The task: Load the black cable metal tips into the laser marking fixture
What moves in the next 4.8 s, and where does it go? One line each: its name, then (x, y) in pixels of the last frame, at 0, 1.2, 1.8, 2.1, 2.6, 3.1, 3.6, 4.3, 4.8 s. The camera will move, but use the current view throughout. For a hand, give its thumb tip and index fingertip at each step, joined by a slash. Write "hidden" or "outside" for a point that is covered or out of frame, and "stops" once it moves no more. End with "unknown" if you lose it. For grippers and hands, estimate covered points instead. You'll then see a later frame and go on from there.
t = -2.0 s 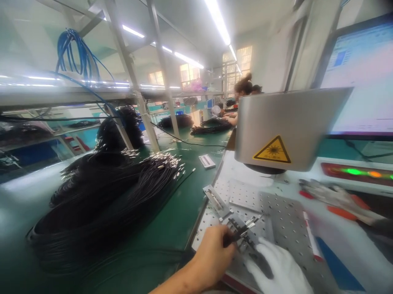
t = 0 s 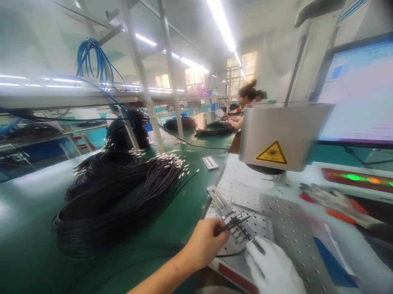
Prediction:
bunch of black cables with metal tips: (223, 229) (224, 242) (229, 234) (235, 233) (225, 228) (229, 234) stops
left hand: (227, 235)/(222, 241) (218, 252)/(216, 255) (234, 245)/(226, 244) (241, 247)/(230, 240) (225, 237)/(225, 236) (228, 242)/(227, 242) (234, 240)/(226, 240) (227, 233)/(224, 235) (226, 237)/(223, 238)
right hand: (255, 253)/(249, 245) (254, 253)/(247, 242) (256, 251)/(244, 238) (257, 250)/(245, 239) (256, 250)/(244, 237) (256, 252)/(244, 238) (254, 250)/(241, 237) stops

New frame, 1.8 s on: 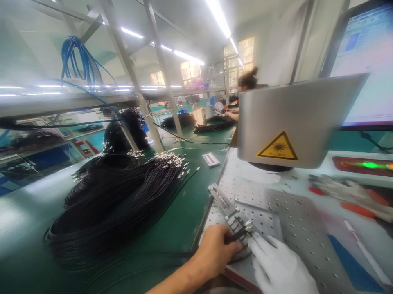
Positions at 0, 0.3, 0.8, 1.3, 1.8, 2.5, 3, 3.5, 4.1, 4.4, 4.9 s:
bunch of black cables with metal tips: (232, 238) (240, 237) (227, 232) (233, 237) (234, 234) (230, 237) (232, 236) (234, 235) (231, 236) (235, 237) (234, 238)
left hand: (239, 249)/(230, 248) (247, 250)/(234, 243) (229, 240)/(228, 239) (233, 245)/(232, 245) (238, 243)/(230, 243) (231, 236)/(227, 237) (230, 240)/(227, 241) (236, 239)/(229, 239) (227, 230)/(229, 235) (227, 231)/(229, 233) (231, 233)/(228, 237)
right hand: (263, 254)/(250, 240) (264, 254)/(251, 240) (264, 254)/(249, 239) (264, 255)/(249, 240) (262, 253)/(246, 238) (262, 253)/(246, 237) (263, 253)/(245, 237) (259, 246)/(242, 232) (260, 247)/(240, 232) (261, 248)/(239, 232) (259, 238)/(238, 228)

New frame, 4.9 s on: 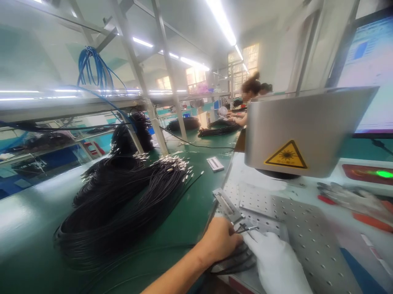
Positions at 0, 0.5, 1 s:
bunch of black cables with metal tips: (239, 247) (231, 246) (234, 247)
left hand: (237, 241)/(233, 245) (229, 231)/(233, 227) (230, 232)/(238, 237)

